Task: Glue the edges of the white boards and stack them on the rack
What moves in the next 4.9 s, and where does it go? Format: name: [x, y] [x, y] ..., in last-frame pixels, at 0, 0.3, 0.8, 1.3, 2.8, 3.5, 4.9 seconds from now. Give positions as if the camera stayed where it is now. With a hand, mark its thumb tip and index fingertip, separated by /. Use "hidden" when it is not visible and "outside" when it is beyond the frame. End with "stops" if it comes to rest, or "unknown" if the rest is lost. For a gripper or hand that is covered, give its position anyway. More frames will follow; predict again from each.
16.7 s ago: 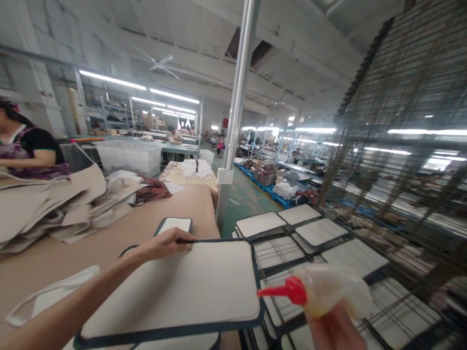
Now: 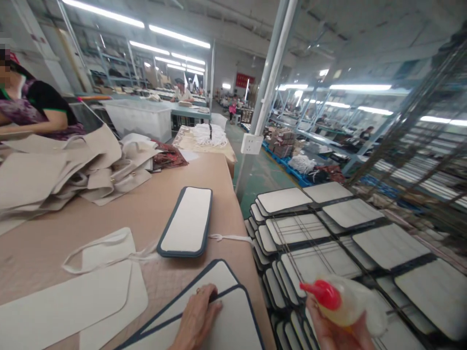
glue bottle with red nozzle: hidden [423, 327] outside outside outside outside outside
white board with dark edging: [212, 332] [197, 331] [256, 339] [247, 347] outside [227, 342] [258, 312]
left hand: [216, 302]/[219, 298] [245, 299]/[244, 311] outside outside [295, 293]/[270, 297] [289, 280]/[268, 287] [267, 251]/[252, 252]

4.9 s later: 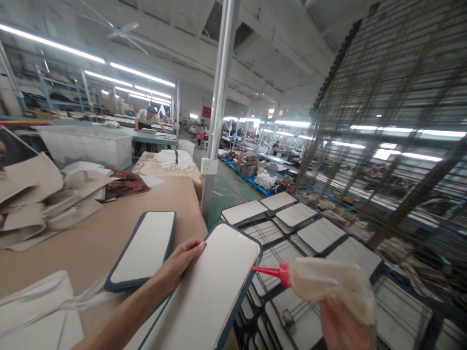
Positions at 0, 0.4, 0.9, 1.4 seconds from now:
glue bottle with red nozzle: [323, 282] [304, 280] [282, 286] [288, 288]
white board with dark edging: [204, 297] [205, 309] [193, 317] [184, 316]
left hand: [211, 244]/[203, 252] [203, 264]/[202, 271] [194, 268]/[201, 279] [199, 253]/[197, 262]
right hand: [320, 291]/[331, 280] [307, 285]/[314, 263] [290, 286]/[294, 268] [293, 292]/[296, 277]

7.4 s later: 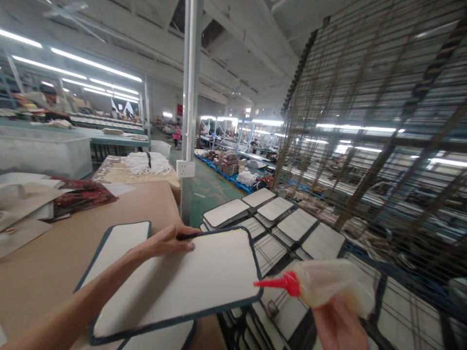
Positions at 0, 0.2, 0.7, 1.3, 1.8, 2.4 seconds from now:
glue bottle with red nozzle: [327, 284] [318, 261] [318, 266] [325, 284] [325, 290] [321, 285]
white board with dark edging: [182, 280] [173, 294] [168, 303] [161, 300] [157, 294] [174, 292]
left hand: [195, 248]/[207, 239] [192, 255]/[202, 255] [187, 257]/[199, 260] [184, 255]/[199, 256] [178, 252]/[190, 255] [181, 256]/[194, 249]
right hand: [332, 290]/[328, 275] [324, 258]/[329, 242] [323, 268]/[317, 242] [332, 287]/[329, 253] [329, 292]/[332, 260] [319, 293]/[333, 285]

